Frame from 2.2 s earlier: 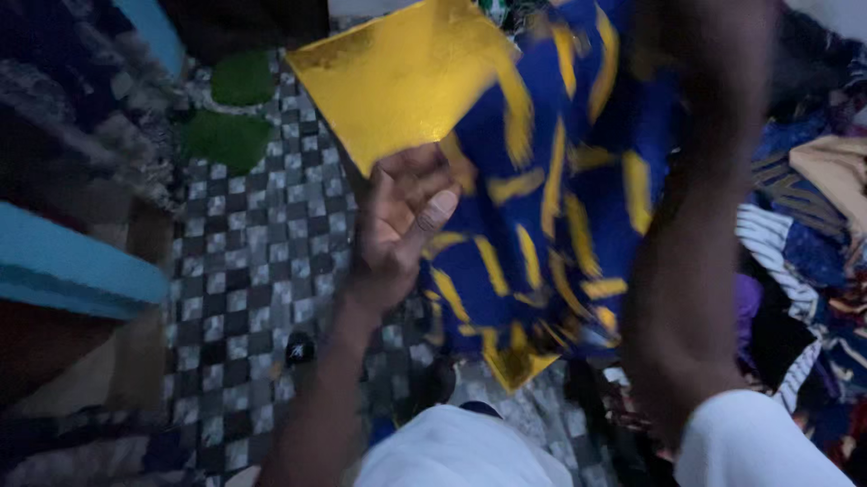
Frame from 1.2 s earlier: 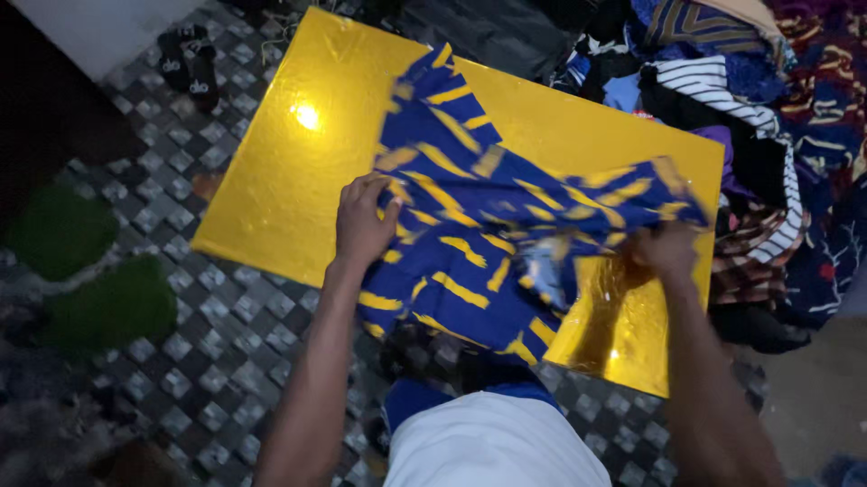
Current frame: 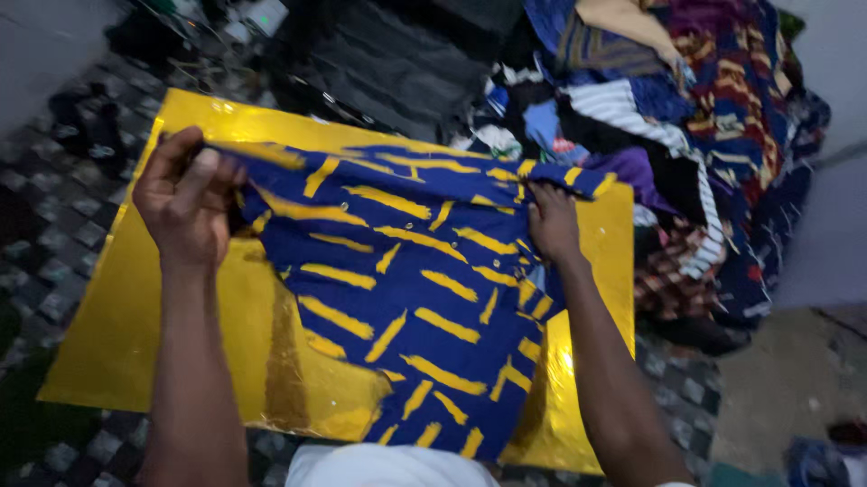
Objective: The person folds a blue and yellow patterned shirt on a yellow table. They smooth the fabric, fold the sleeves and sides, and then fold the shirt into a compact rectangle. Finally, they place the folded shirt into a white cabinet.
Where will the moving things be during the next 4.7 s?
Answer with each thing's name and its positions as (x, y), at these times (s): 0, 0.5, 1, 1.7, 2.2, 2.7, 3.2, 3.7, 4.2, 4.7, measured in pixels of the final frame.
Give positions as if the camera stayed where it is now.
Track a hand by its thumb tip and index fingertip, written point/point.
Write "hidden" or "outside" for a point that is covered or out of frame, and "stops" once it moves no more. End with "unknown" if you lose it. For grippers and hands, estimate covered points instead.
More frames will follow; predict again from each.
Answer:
blue and yellow patterned shirt: (420, 264) (381, 239) (356, 235) (377, 242) (292, 178) (343, 220) (341, 270) (351, 295) (371, 282) (369, 279)
left hand: (218, 169)/(208, 142) (285, 286)/(255, 271) (253, 237)/(284, 224) (161, 123)/(159, 123) outside (161, 268)/(143, 244) (112, 342)/(107, 316) (126, 325)/(110, 299) (202, 186)/(179, 169) (200, 135)/(193, 139)
right hand: (532, 207)/(533, 179) (436, 351)/(461, 327) (478, 350)/(483, 344) (619, 299)/(625, 274) (675, 349)/(678, 339) (521, 361)/(527, 353) (599, 469)/(623, 466) (566, 458)/(588, 437) (603, 450)/(627, 445) (499, 225)/(514, 210)

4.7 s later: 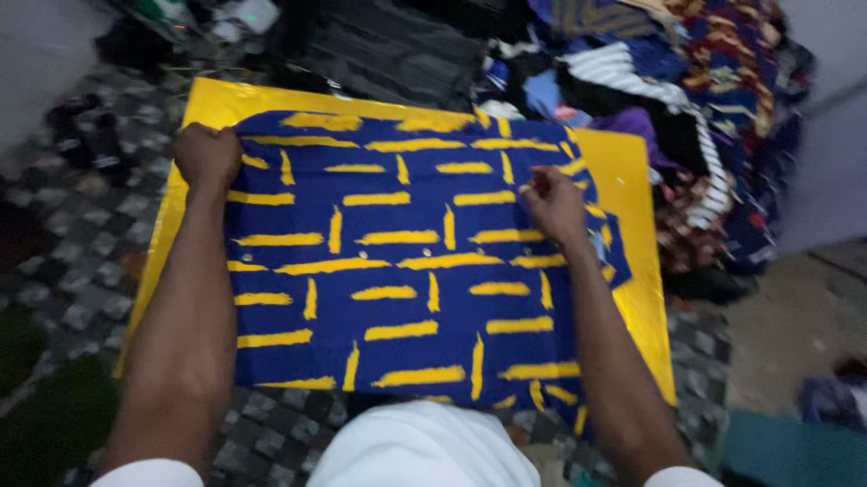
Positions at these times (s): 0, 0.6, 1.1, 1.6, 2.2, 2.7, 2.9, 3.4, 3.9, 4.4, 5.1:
left hand: (230, 131)/(221, 136) (307, 173)/(265, 146) (248, 128)/(225, 123) (293, 207)/(258, 184) (230, 240)/(203, 226) (226, 204)/(204, 191) (215, 189)/(202, 186) (206, 227)/(199, 198) (195, 222)/(191, 197) (258, 258)/(237, 226) (279, 338)/(253, 287)
right hand: (524, 189)/(536, 174) (545, 166)/(572, 146) (549, 169)/(572, 149) (549, 168)/(576, 148) (520, 272)/(535, 250) (516, 313)/(524, 300) (516, 320)/(524, 307) (515, 320)/(520, 309) (518, 321)/(523, 311) (551, 330)/(575, 313) (564, 374)/(595, 355)

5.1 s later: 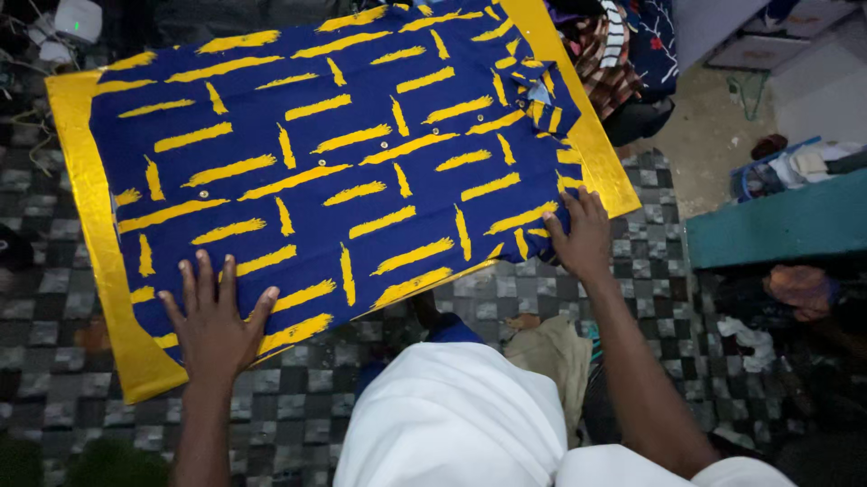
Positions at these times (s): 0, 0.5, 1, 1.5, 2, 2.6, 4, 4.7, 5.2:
blue and yellow patterned shirt: (339, 169) (352, 168) (384, 208) (456, 307) (369, 160) (341, 179) (365, 174) (358, 173) (367, 172)
left hand: (274, 293)/(224, 260) (253, 359)/(240, 300) (264, 409)/(260, 358) outside/(197, 460) (74, 112)/(44, 96) (203, 129)/(161, 110) (270, 281)/(211, 267) (230, 238)/(174, 230) (212, 171)/(157, 149)
right hand: (544, 218)/(565, 193) (547, 246)/(553, 199) (624, 251)/(612, 233) (782, 234)/(765, 225) outside (460, 67)/(487, 44) (564, 128)/(580, 113) (507, 92)/(506, 74) (498, 98)/(500, 72)

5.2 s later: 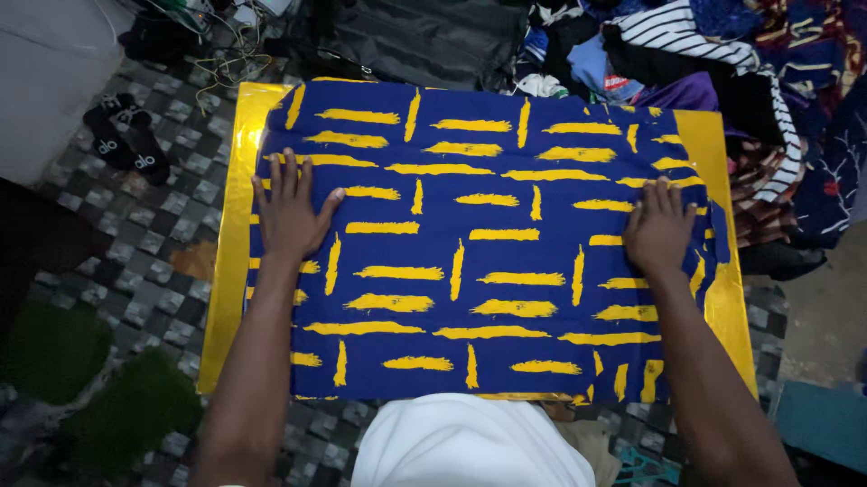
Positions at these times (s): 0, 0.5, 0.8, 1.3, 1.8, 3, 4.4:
blue and yellow patterned shirt: (474, 237) (476, 238) (460, 235) (467, 242) (503, 271) (479, 209) (462, 204)
left hand: (340, 193)/(303, 156) (337, 194)/(295, 162) (359, 294)/(331, 274) (334, 418)/(337, 365) (293, 388)/(298, 371) (383, 280)/(372, 263) (629, 240)/(612, 229)
right hand: (634, 208)/(646, 182) (648, 221)/(658, 190) (673, 352)/(683, 341) (638, 401)/(647, 396) (713, 430)/(707, 413) (712, 305)/(741, 288) (701, 310)/(728, 285)

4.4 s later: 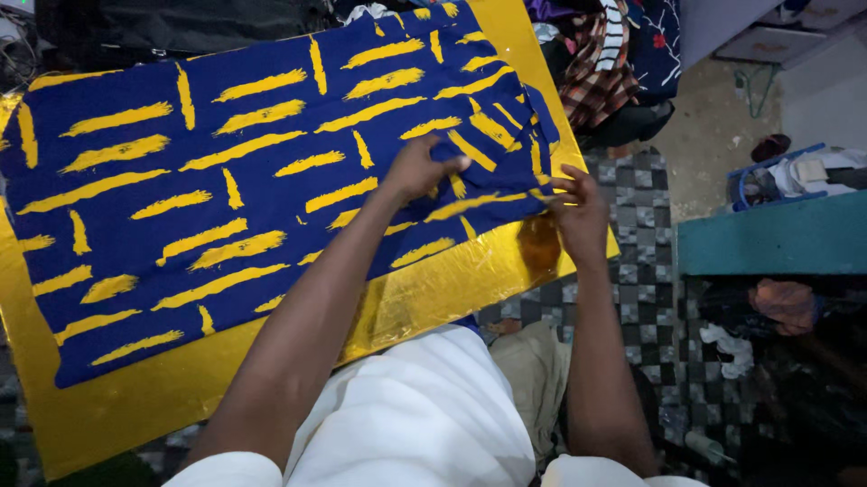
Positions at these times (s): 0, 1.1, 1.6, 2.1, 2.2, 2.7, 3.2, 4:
blue and yellow patterned shirt: (284, 176) (305, 182) (320, 189) (293, 183) (291, 183) (281, 185) (296, 185) (269, 186)
left hand: (461, 156)/(449, 151) (469, 150)/(446, 131) (368, 238)/(352, 220) (348, 219)/(337, 217) (348, 221)/(336, 217) (312, 259)/(276, 226) (131, 314)/(109, 291) (95, 305)/(75, 289)
right hand: (548, 200)/(563, 168) (553, 190)/(558, 169) (497, 192)/(486, 166) (467, 176)/(462, 160) (466, 181)/(462, 164) (485, 192)/(501, 157) (409, 216)/(397, 190) (313, 267)/(312, 251)

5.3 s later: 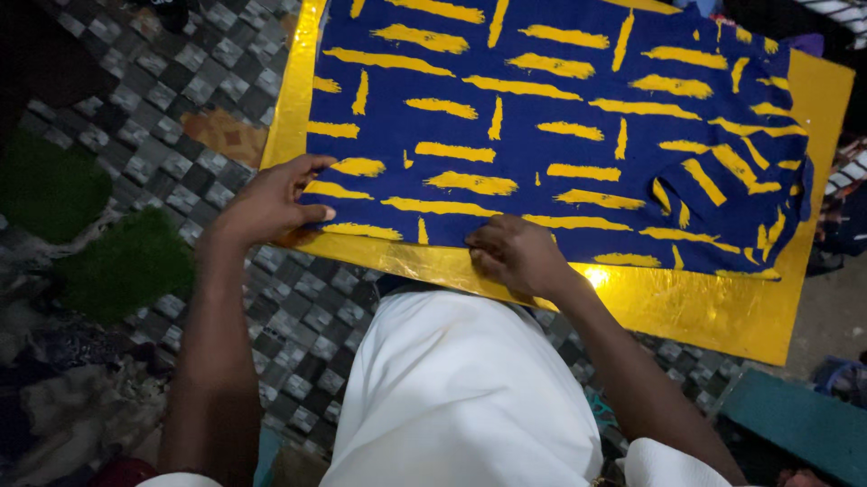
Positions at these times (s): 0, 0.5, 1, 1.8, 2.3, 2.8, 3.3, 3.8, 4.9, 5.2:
blue and yellow patterned shirt: (542, 129) (546, 125) (550, 137) (620, 140) (635, 141) (598, 138) (595, 141) (590, 145) (582, 142) (567, 153)
left hand: (329, 218)/(332, 166) (456, 222)/(441, 164) (525, 177)/(510, 141) (706, 214)/(710, 188) (676, 213)/(678, 179) (634, 200)/(640, 171) (628, 188)/(630, 157) (636, 181)/(638, 153) (520, 194)/(475, 149) (493, 204)/(456, 152)
right hand: (475, 260)/(470, 241) (509, 236)/(509, 215) (696, 197)/(728, 204) (762, 239)/(739, 226) (706, 269)/(689, 261) (639, 274)/(626, 274) (677, 284)/(659, 275) (724, 249)/(718, 237) (727, 235)/(748, 200) (708, 286)/(731, 255)

